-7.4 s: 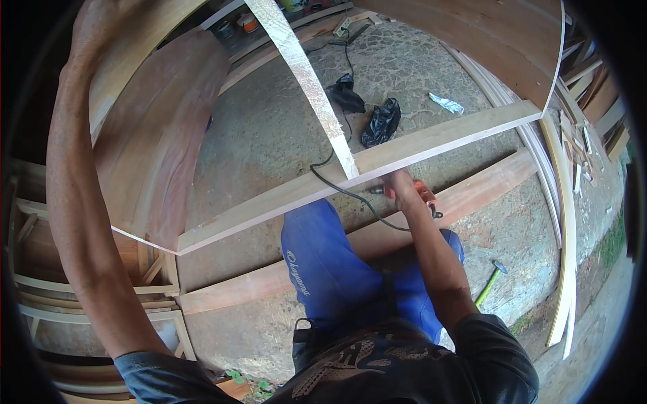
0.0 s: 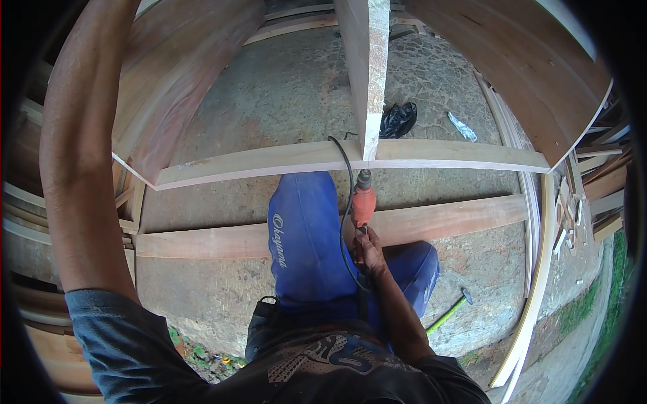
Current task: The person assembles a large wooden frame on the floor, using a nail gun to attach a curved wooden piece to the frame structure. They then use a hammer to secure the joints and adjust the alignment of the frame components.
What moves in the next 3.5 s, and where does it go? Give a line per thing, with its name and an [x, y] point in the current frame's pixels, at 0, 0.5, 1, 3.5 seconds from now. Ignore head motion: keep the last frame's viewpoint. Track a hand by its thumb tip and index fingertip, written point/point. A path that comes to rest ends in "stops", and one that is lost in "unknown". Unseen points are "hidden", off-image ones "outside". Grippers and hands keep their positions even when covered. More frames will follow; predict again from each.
large wooden frame: hidden hidden [371, 54] [282, 38]
orange electric drill: [363, 206] [363, 204] [369, 210] [376, 169]
right hand: [358, 231]/[358, 232] [358, 232]/[359, 231] [357, 246]/[365, 233] [376, 136]/[374, 136]

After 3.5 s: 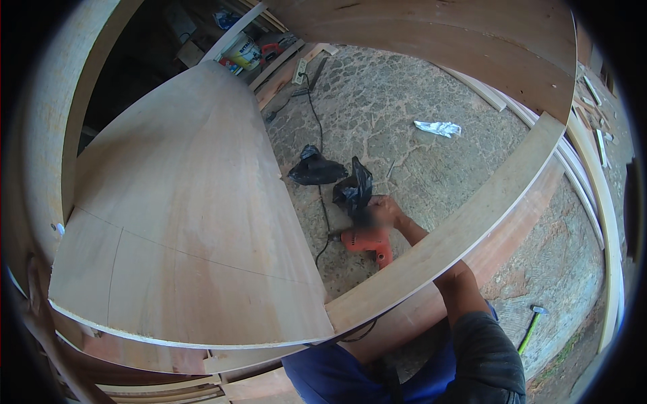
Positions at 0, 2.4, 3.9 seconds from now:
large wooden frame: [202, 212] hidden [220, 293]
right hand: [365, 215]/[364, 212] [357, 305]/[351, 297] [362, 309]/[358, 298]

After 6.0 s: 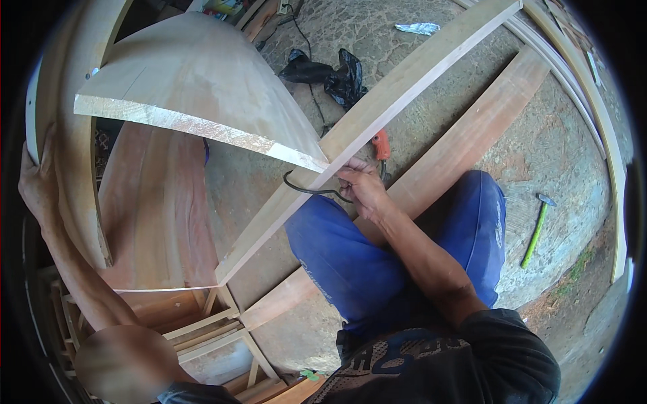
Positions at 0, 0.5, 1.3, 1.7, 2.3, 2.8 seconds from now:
large wooden frame: [207, 106] [215, 99] [214, 96] [182, 120] [192, 119] [206, 118]
left hand: [49, 134]/[37, 131] [55, 127]/[44, 127] [52, 127]/[42, 128] [33, 147]/[27, 148] [40, 144]/[32, 147] [57, 137]/[44, 132]
right hand: [336, 171]/[331, 165] [334, 176]/[331, 175] [335, 176]/[331, 171] [322, 184]/[317, 183] [322, 181]/[320, 179] [339, 173]/[336, 169]

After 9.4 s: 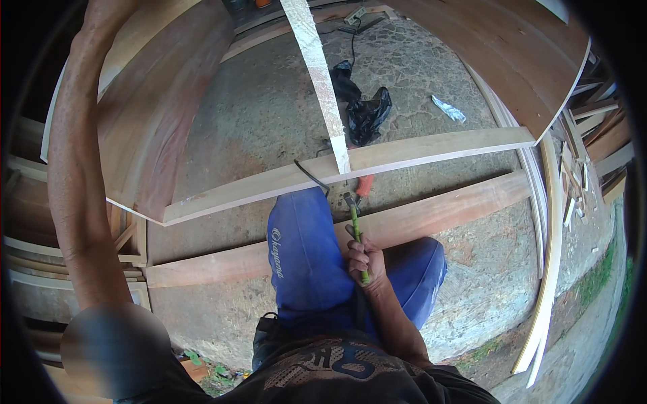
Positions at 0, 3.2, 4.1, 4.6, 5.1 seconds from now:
large wooden frame: hidden [334, 78] [329, 55] [333, 45] [327, 61]
green-handled hammer: [357, 232] [366, 225] [380, 183] [405, 172] [404, 172]
right hand: [364, 236]/[356, 231] [361, 225]/[359, 230] [395, 166]/[388, 156] [420, 151]/[413, 139] [422, 149]/[413, 135]

